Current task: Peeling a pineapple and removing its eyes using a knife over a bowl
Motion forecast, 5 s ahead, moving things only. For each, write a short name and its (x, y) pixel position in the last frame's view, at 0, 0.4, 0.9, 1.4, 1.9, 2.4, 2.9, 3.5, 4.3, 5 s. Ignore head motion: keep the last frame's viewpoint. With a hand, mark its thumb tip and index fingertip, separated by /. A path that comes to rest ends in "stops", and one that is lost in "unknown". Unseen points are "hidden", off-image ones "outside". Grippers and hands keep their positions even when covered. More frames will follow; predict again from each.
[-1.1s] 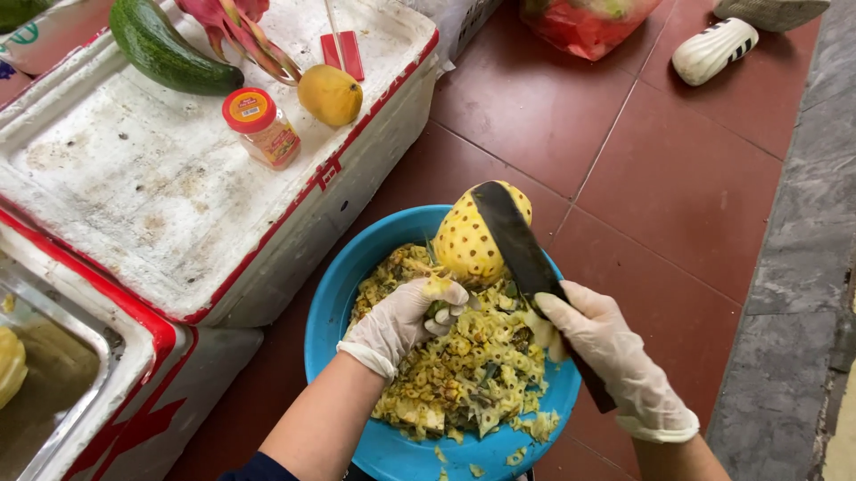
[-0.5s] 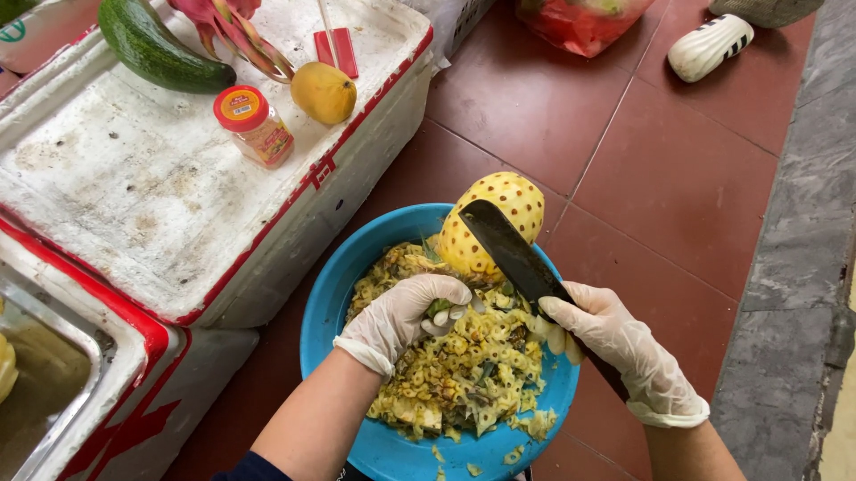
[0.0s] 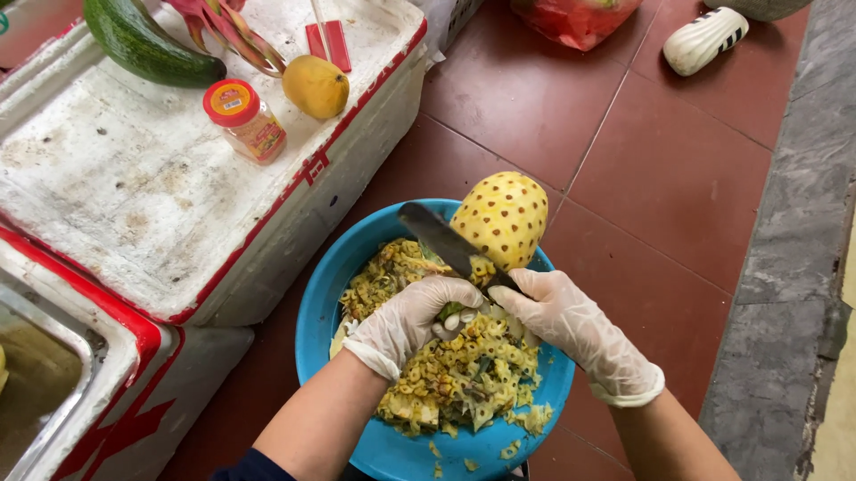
peeled yellow pineapple: (495, 228) (472, 221) (480, 223) (478, 222) (489, 229) (475, 223) stops
large black knife: (480, 267) (538, 257) (531, 273) (535, 262) (487, 267) (533, 268) (545, 269) (538, 264) (516, 259) (512, 261)
left hand: (479, 302)/(479, 303) (466, 288)/(473, 291) (460, 293)/(472, 303) (459, 297)/(470, 309) (478, 301)/(482, 312) (460, 287)/(480, 299) (456, 291)/(477, 306) (462, 290)/(480, 307) (464, 286)/(477, 302) (475, 285)/(486, 299)
right hand: (494, 298)/(501, 314) (543, 287)/(541, 292) (535, 300)/(535, 317) (550, 290)/(549, 309) (497, 296)/(498, 310) (544, 295)/(542, 313) (554, 295)/(551, 318) (550, 292)/(550, 314) (522, 294)/(518, 307) (515, 289)/(510, 300)

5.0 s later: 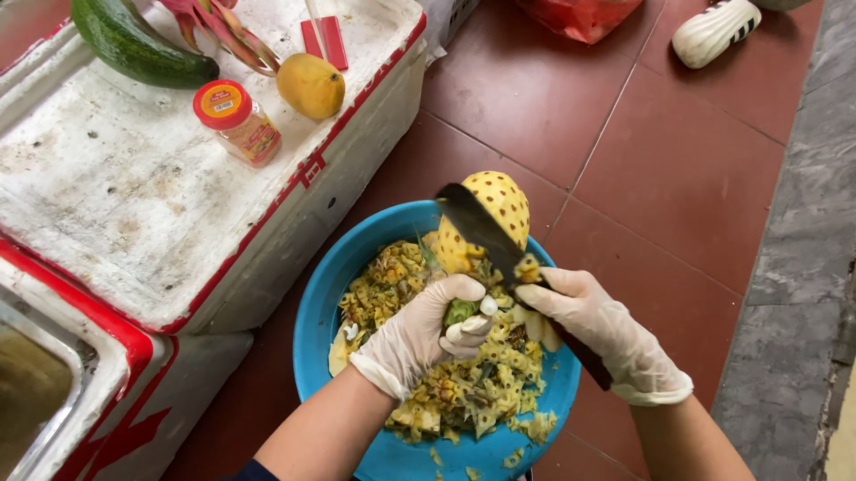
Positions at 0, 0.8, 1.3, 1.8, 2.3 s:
peeled yellow pineapple: (481, 231) (476, 229) (498, 245) (481, 238) (495, 242)
large black knife: (516, 266) (530, 275) (495, 278) (528, 286) (493, 272)
left hand: (478, 291)/(489, 306) (471, 300)/(477, 313) (493, 321)/(493, 329) (481, 316)/(480, 323) (494, 328)/(487, 323)
right hand: (519, 294)/(514, 306) (536, 306)/(529, 313) (506, 308)/(503, 314) (536, 316)/(534, 332) (505, 302)/(504, 317)

